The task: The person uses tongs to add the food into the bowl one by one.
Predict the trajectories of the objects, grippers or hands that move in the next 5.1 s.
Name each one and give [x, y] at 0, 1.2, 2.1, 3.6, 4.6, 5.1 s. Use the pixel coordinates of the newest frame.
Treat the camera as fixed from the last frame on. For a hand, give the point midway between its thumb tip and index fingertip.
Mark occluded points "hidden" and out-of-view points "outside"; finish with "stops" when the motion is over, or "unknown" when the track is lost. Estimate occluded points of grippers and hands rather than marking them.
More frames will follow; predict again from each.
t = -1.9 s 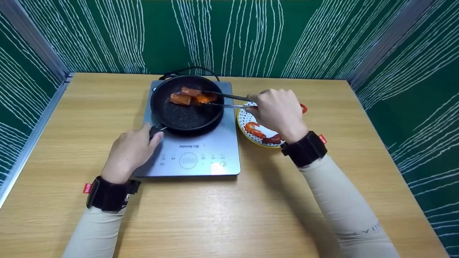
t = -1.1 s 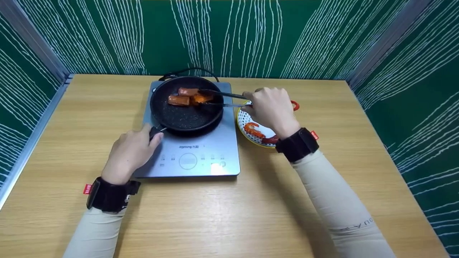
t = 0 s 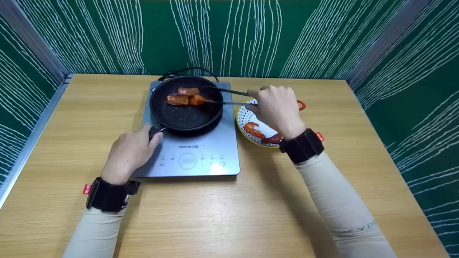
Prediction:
metal tongs with red handles: [242, 98] [294, 113] [305, 125] [299, 125] stops
orange grilled chicken wing: hidden [268, 112] [268, 112] [260, 112] [257, 108] [255, 105]
right hand: [257, 100] [306, 117] [316, 131] [310, 131] [310, 128] [309, 126]

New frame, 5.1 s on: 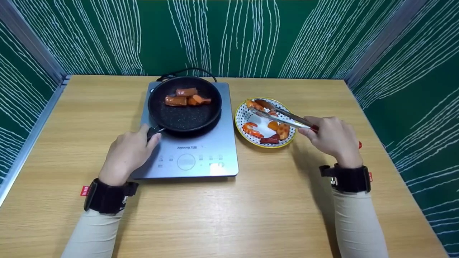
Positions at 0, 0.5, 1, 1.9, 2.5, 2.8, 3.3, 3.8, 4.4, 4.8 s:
metal tongs with red handles: [297, 122] [291, 119] [277, 115] [237, 117] [220, 117] [218, 116] [212, 113] [213, 112] stops
orange grilled chicken wing: [254, 105] [246, 101] [232, 99] [190, 106] [177, 109] [176, 110] [172, 110] stops
right hand: [307, 126] [303, 122] [292, 119] [253, 123] [238, 122] [233, 119] [227, 113] [226, 112] [228, 114] [230, 116]

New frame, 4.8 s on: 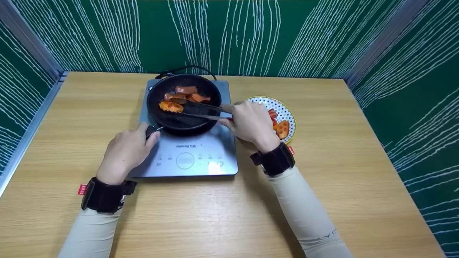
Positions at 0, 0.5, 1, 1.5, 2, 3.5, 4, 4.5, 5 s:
metal tongs with red handles: [215, 113] [256, 110] [291, 122] [303, 132] [301, 135] [299, 132] [299, 131] [302, 129] [303, 129]
red-orange shrimp: [250, 129] [250, 129] [250, 129] [250, 129] [248, 127] [249, 120] [249, 120] [252, 117] [252, 116]
right hand: [230, 115] [272, 116] [303, 125] [315, 135] [312, 140] [311, 137] [312, 135] [314, 133] [316, 132]

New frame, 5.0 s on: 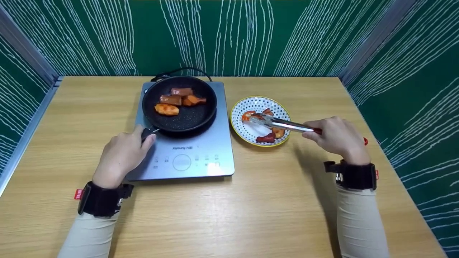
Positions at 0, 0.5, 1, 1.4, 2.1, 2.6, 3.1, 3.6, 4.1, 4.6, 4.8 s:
metal tongs with red handles: [298, 128] [296, 120] [269, 118] [246, 120] [219, 123] [214, 120] [216, 119] [211, 119] [209, 120] [239, 117] [261, 117]
red-orange shrimp: [248, 116] [244, 104] [218, 100] [194, 107] [167, 116] [164, 119] [169, 123] [167, 123] stops
right hand: [311, 130] [309, 124] [286, 122] [264, 125] [236, 127] [232, 124] [235, 124] [230, 124] [227, 125] [257, 124] [275, 123]

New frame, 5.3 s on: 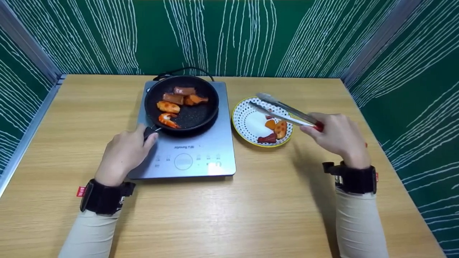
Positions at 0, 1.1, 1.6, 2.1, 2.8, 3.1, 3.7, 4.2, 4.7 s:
metal tongs with red handles: [297, 118] [302, 125] [305, 125] [302, 124] [296, 123] [303, 124] [295, 128] stops
small striped pork belly chunk: [270, 117] [271, 114] [270, 114] [267, 115] [257, 118] [257, 118] [257, 118] [258, 115] [260, 113]
right hand: [310, 122] [317, 131] [319, 132] [317, 130] [309, 130] [316, 130] [311, 134] stops

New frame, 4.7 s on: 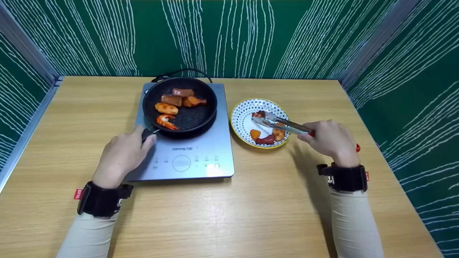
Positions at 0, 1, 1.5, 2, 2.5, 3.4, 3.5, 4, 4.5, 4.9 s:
metal tongs with red handles: [294, 128] [265, 118] [230, 115] [217, 114] [215, 116] [265, 115] [275, 118] [300, 134] stops
small striped pork belly chunk: [258, 115] [217, 102] [186, 113] [178, 119] stops
right hand: [310, 133] [282, 123] [250, 119] [237, 118] [235, 121] [282, 121] [290, 123] [313, 137] [312, 139] [311, 135]

